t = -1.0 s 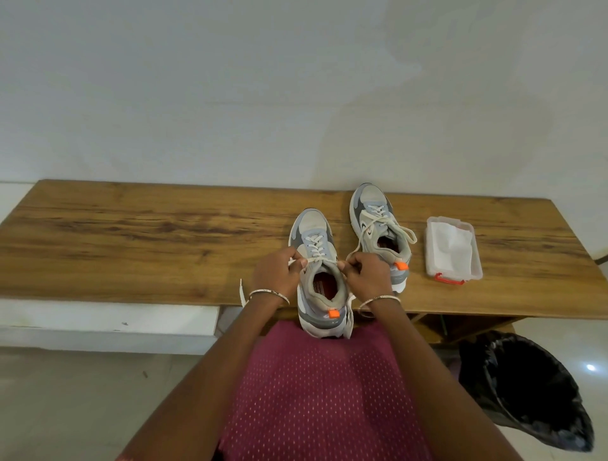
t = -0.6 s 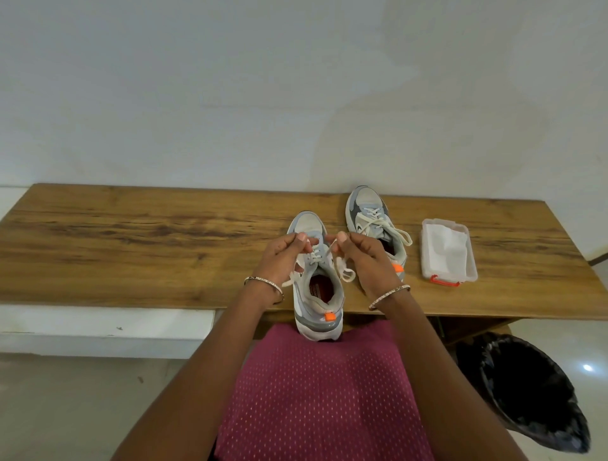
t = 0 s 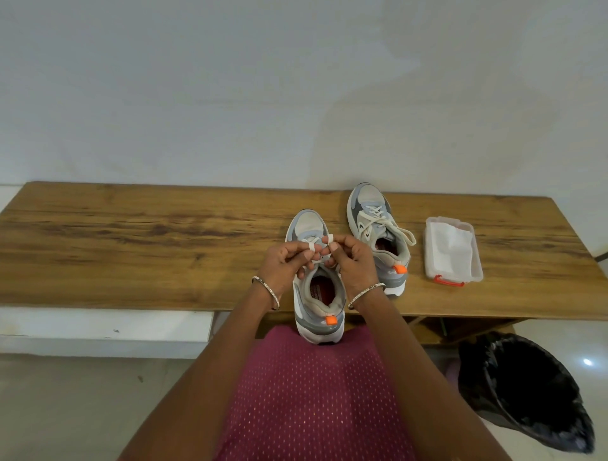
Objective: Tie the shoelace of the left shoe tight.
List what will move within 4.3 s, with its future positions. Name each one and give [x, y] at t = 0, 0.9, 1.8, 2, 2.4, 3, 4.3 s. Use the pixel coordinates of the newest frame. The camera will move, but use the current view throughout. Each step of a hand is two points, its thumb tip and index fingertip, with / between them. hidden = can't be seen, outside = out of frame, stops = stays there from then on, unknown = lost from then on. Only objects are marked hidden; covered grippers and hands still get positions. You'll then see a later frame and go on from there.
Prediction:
left hand: [313, 256]/[318, 253] [322, 254]/[313, 244] [321, 253]/[315, 251] [318, 253]/[319, 252] [316, 247]/[308, 249] [304, 242]/[311, 248] [305, 273]/[300, 272]
right hand: [332, 246]/[327, 242] [326, 243]/[328, 246] [327, 241]/[322, 247] [324, 244]/[321, 248] [333, 252]/[335, 252] [337, 254]/[336, 261] [346, 277]/[346, 273]

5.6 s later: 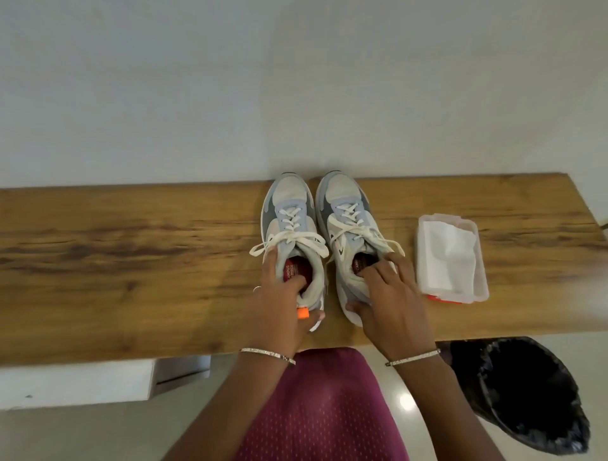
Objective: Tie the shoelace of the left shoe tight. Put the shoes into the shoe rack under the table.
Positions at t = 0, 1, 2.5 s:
grey sneaker with orange heel tab: [294, 247] [257, 347] [297, 358]
grey sneaker with orange heel tab: [353, 243] [358, 326] [338, 357]
left hand: [322, 315]/[306, 292] outside/[254, 391] [303, 409]/[295, 387]
right hand: [351, 310]/[364, 285] outside/[356, 392] [334, 399]/[335, 365]

